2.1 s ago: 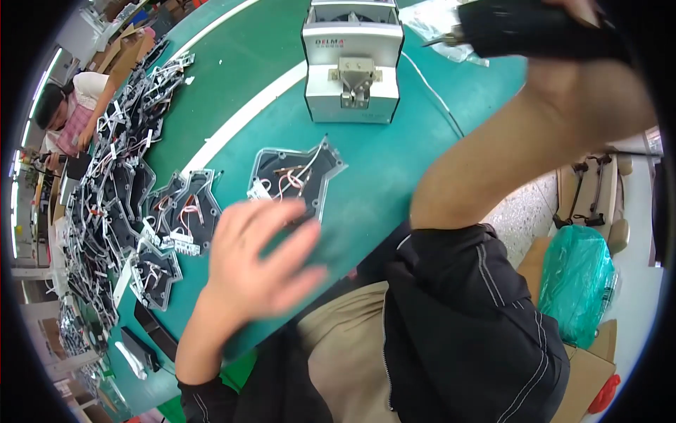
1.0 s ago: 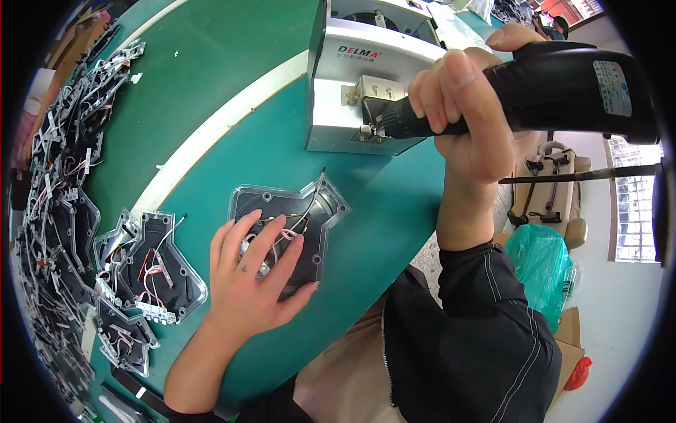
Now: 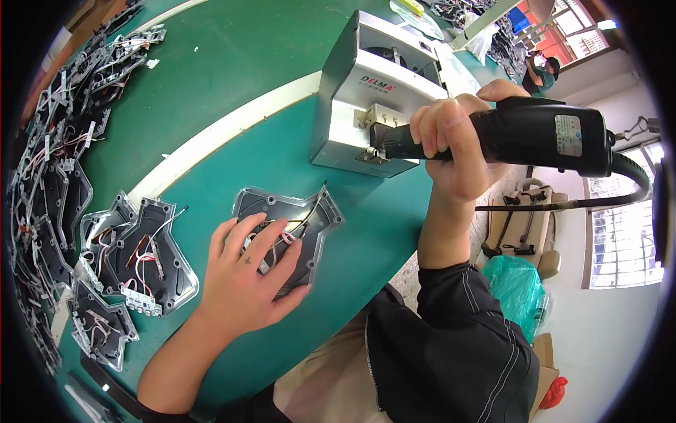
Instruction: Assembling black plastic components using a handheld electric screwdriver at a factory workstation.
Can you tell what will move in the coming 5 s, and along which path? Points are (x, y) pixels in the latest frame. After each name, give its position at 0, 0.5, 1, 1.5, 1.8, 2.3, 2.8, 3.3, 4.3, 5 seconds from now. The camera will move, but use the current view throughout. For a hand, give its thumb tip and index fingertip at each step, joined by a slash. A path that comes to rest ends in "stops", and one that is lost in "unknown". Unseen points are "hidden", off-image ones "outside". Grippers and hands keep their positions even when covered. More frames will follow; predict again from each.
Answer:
black electric screwdriver: (494, 137) (503, 142) (499, 143) (499, 141) (494, 147) (402, 203) (356, 203) (346, 209) (497, 97) (507, 90)
right hand: (454, 104)/(485, 80) (482, 106)/(512, 88) (465, 109)/(496, 85) (459, 109)/(491, 86) (483, 135)/(502, 94) (395, 220)/(427, 141) (370, 207)/(356, 156) (350, 216)/(349, 169) (468, 66)/(494, 55) (477, 64)/(501, 50)

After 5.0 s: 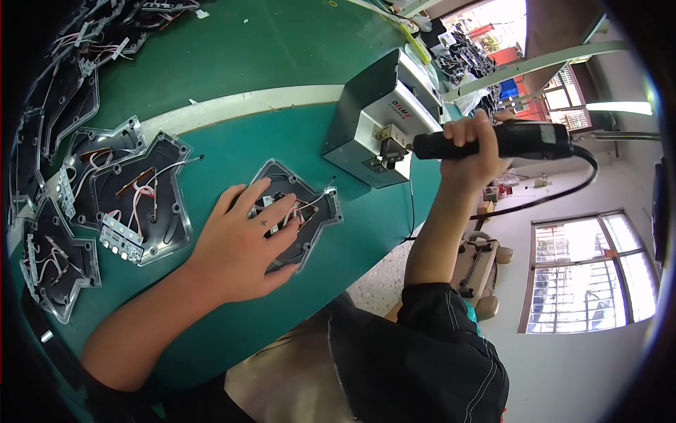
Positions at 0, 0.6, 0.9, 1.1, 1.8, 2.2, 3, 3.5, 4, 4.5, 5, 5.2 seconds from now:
black electric screwdriver: (493, 142) (474, 151) (433, 178) (405, 173) (386, 174) (373, 183) (504, 178) (484, 149) (476, 155) (472, 160) stops
left hand: (289, 265)/(292, 226) (291, 265)/(291, 226) (293, 265)/(293, 229) (301, 271)/(296, 241) (303, 271)/(296, 241) (304, 271)/(297, 240) (294, 268)/(297, 228) stops
right hand: (479, 119)/(498, 115) (468, 135)/(484, 120) (426, 163)/(447, 129) (396, 157)/(423, 128) (377, 158)/(405, 131) (348, 172)/(393, 136) (499, 148)/(516, 144) (469, 119)/(486, 121) (451, 126)/(474, 125) (451, 129)/(473, 131) (449, 125)/(472, 129) (450, 123)/(471, 128)

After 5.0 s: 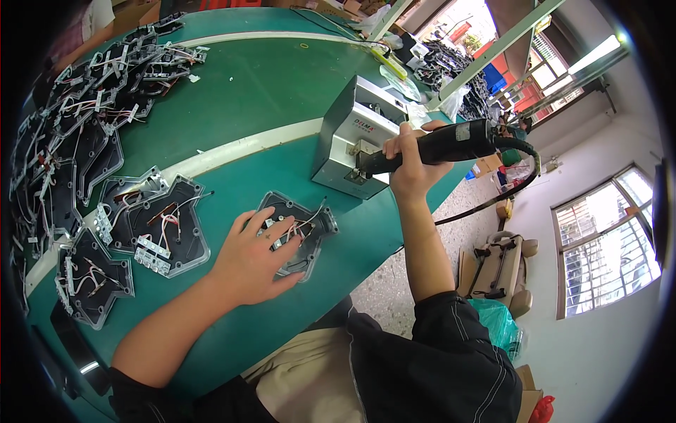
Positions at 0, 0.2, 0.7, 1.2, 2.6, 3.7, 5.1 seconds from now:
black electric screwdriver: (429, 148) (431, 146) (415, 147) (448, 146) (337, 201) (339, 208) (364, 210)
left hand: (298, 275)/(296, 241) (298, 275)/(297, 241) (298, 274)/(296, 240) (295, 275)/(296, 242) (290, 281)/(295, 236) (292, 280)/(295, 241) (298, 255)/(293, 247)
right hand: (403, 125)/(427, 122) (404, 123)/(426, 121) (381, 134)/(403, 126) (422, 125)/(438, 118) (351, 208)/(343, 170) (355, 227)/(349, 181) (406, 217)/(385, 174)

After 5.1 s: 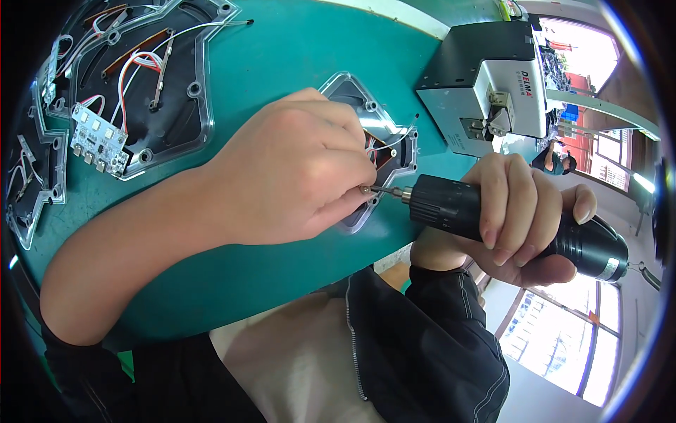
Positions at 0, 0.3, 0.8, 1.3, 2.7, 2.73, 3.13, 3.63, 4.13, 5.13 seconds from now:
black electric screwdriver: (520, 224) (516, 228) (516, 234) (517, 240) (525, 239) (525, 239) (511, 237) (503, 235) (500, 232) (515, 302)
black plastic housing with wires: (361, 150) (360, 150) (365, 154) (364, 158) (366, 157) (366, 158) (366, 158) (366, 159) (365, 161) (360, 164)
left hand: (351, 194)/(356, 185) (341, 187)/(352, 185) (344, 189)/(357, 187) (346, 201)/(360, 192) (347, 210)/(367, 193) (347, 211)/(370, 192) (336, 205)/(379, 176) (338, 208)/(366, 185) (338, 210)/(360, 190) (330, 195)/(365, 162)
right hand: (566, 291)/(586, 222) (562, 301)/(582, 229) (554, 307)/(579, 236) (542, 317)/(576, 250) (545, 314)/(578, 254) (546, 312)/(578, 253) (527, 309)/(561, 242) (519, 309)/(554, 238) (520, 304)/(554, 232) (509, 313)/(542, 278)

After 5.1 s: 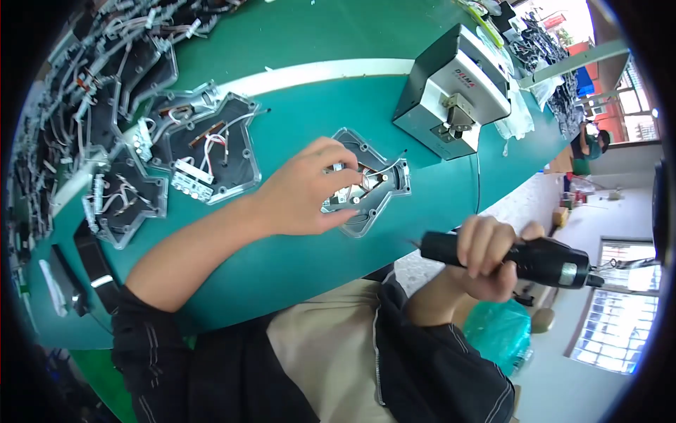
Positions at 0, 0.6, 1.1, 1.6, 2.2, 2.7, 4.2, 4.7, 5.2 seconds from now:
black electric screwdriver: (507, 257) (501, 226) (501, 233) (510, 263) (557, 235) (527, 97) (440, 139) (445, 135) (549, 137)
black plastic housing with wires: (361, 184) (125, 369) (134, 353) hidden hidden hidden hidden hidden hidden
black plastic housing with wires: (211, 150) (211, 150) (211, 150) (211, 150) (221, 152) (310, 175) (337, 183) (340, 180) (339, 175)
left hand: (348, 211)/(362, 180) (136, 377)/(109, 377) (130, 366)/(114, 364) (57, 315)/(52, 316) (234, 217)/(220, 189) (292, 222)/(317, 178) (318, 220)/(330, 184) (317, 220)/(336, 186) (317, 212)/(333, 179)
right hand: (503, 269)/(529, 228) (510, 224)/(517, 199) (504, 226)/(511, 195) (496, 260)/(519, 223) (544, 218)/(565, 193) (501, 68)/(512, 70) (433, 84)/(452, 71) (418, 128)/(453, 108) (563, 112)/(566, 95)

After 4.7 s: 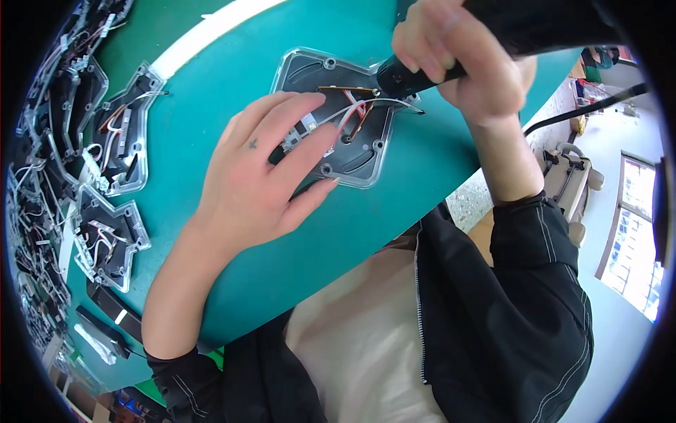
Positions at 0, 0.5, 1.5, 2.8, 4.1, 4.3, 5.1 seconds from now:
black electric screwdriver: (486, 37) (597, 50) (578, 31) (521, 57) (509, 88) (558, 104) (588, 41)
black plastic housing with wires: (336, 118) (332, 112) (324, 113) (363, 136) (365, 132) (361, 130) (362, 125)
left hand: (318, 181)/(329, 134) (315, 170)/(322, 125) (306, 173)/(318, 124) (327, 193)/(345, 152) (334, 191)/(350, 150) (328, 190)/(341, 148) (325, 185)/(340, 141)

